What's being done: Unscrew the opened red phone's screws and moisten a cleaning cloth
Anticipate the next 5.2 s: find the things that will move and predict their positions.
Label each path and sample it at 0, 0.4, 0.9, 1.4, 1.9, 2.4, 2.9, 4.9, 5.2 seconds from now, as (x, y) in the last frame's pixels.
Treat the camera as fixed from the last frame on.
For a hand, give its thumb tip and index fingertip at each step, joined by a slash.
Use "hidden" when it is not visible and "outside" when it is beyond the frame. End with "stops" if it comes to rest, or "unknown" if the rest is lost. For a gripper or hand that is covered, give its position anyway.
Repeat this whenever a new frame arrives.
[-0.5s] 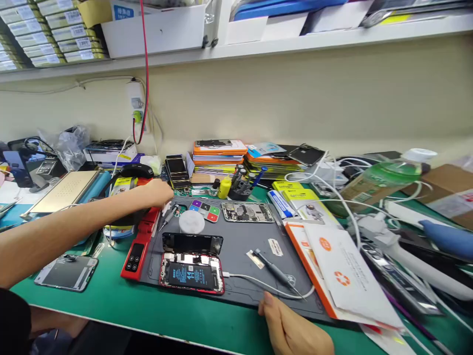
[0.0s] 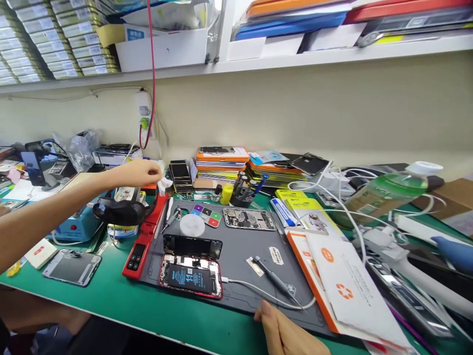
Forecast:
white cleaning cloth: (164, 183) (127, 240) (127, 319) (128, 323) (121, 331) (137, 316) (142, 336) (277, 309) (268, 306)
left hand: (163, 183)/(157, 180) (134, 217)/(120, 231) (124, 299)/(129, 307) (122, 335)/(136, 325) (124, 297)/(134, 310) (125, 338)/(130, 314) (143, 330)/(156, 333) (194, 247)/(198, 236) (232, 185)/(219, 180)

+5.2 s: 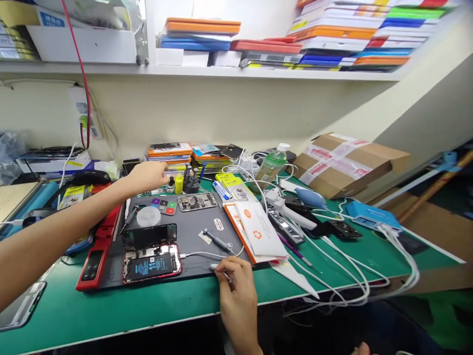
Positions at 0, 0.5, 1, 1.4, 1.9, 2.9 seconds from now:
white cleaning cloth: (216, 268) (219, 263) (227, 264) (236, 276) (236, 277) (232, 275)
yellow squeeze bottle: (179, 183) (179, 178) (178, 217) (212, 261) (208, 261) hidden
left hand: (177, 178)/(168, 175) (186, 172)/(180, 169) (198, 223)/(183, 205) (212, 258)/(213, 247) (209, 265)/(209, 250) unknown
right hand: (220, 265)/(215, 271) (227, 263)/(220, 271) (228, 262)/(237, 267) (233, 268)/(248, 273) (232, 268)/(245, 273) (238, 277)/(231, 280)

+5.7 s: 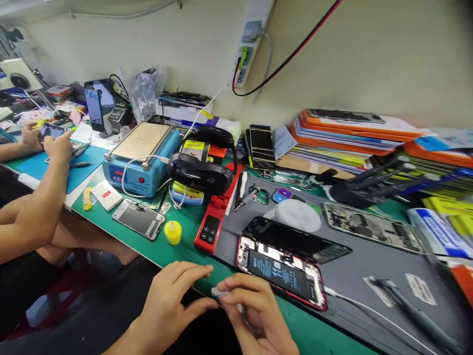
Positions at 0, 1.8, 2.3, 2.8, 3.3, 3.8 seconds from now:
white cleaning cloth: (220, 295) (239, 297) outside (281, 354) (275, 323) (280, 328)
left hand: (217, 301)/(213, 273) (218, 292)/(225, 284) unknown

